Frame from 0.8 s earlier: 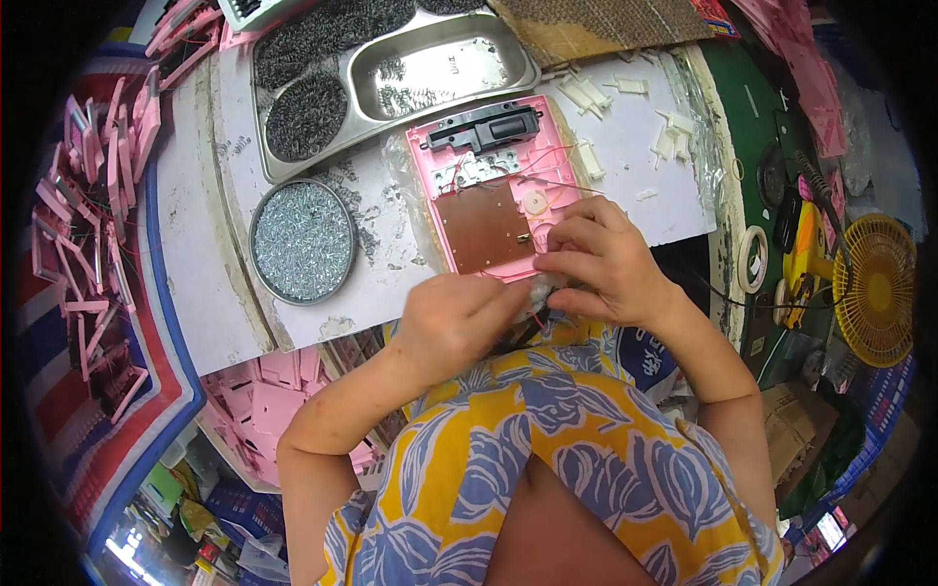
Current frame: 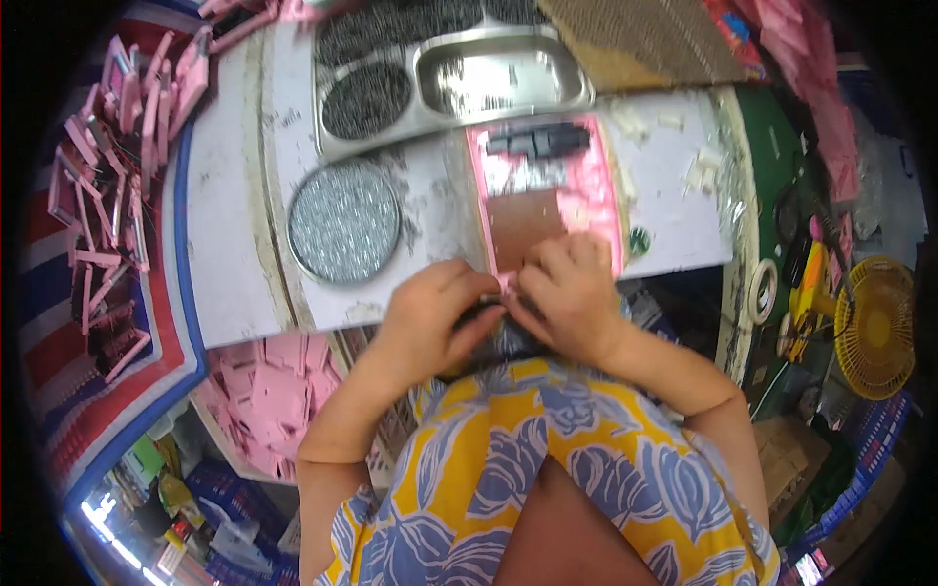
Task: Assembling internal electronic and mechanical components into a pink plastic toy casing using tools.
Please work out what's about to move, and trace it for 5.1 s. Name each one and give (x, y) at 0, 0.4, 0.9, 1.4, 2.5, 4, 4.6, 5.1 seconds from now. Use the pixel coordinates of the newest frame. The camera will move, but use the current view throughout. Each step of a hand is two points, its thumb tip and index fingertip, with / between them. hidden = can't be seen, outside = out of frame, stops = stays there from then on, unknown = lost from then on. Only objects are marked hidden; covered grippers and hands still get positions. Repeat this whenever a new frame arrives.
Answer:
small white plastic bracket: (626, 185) (626, 185) (626, 185) (626, 185) (626, 185) (591, 251) (677, 259) (578, 219)
left hand: (494, 329)/(499, 307) (512, 305)/(512, 289) (518, 310)/(514, 295) (509, 306)/(509, 292) (501, 306)/(503, 289) (539, 244)/(563, 244) (581, 236)/(567, 229) (545, 270)/(550, 256)
right hand: (519, 305)/(525, 288) outside outside outside (584, 261)/(591, 244) (617, 267)/(616, 234) (680, 279)/(673, 233) (616, 246)/(616, 227)

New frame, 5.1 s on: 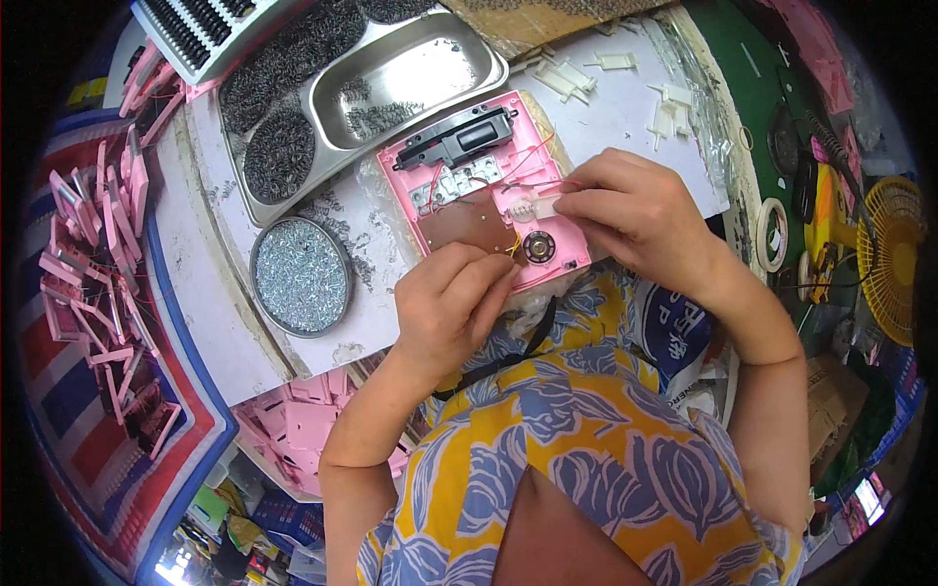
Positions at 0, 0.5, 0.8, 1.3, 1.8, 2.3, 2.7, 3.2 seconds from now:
small white plastic bracket: (531, 208) (524, 209) (539, 205) (542, 207) (545, 210) stops
black oblong case: (805, 188) (805, 188) (805, 188) (805, 188) (805, 188) (805, 188) (803, 178) (730, 261)
left hand: (506, 273)/(504, 261) (514, 260)/(510, 249) (516, 273)/(516, 246) (775, 380)/(834, 219) (834, 494)/(889, 235) unknown
right hand: (580, 230)/(573, 209) (564, 221)/(547, 208) (578, 222)/(564, 198) (677, 311)/(682, 275) (767, 327)/(793, 312) (784, 299)/(790, 292) (804, 196)/(806, 190) (713, 333)/(756, 275)

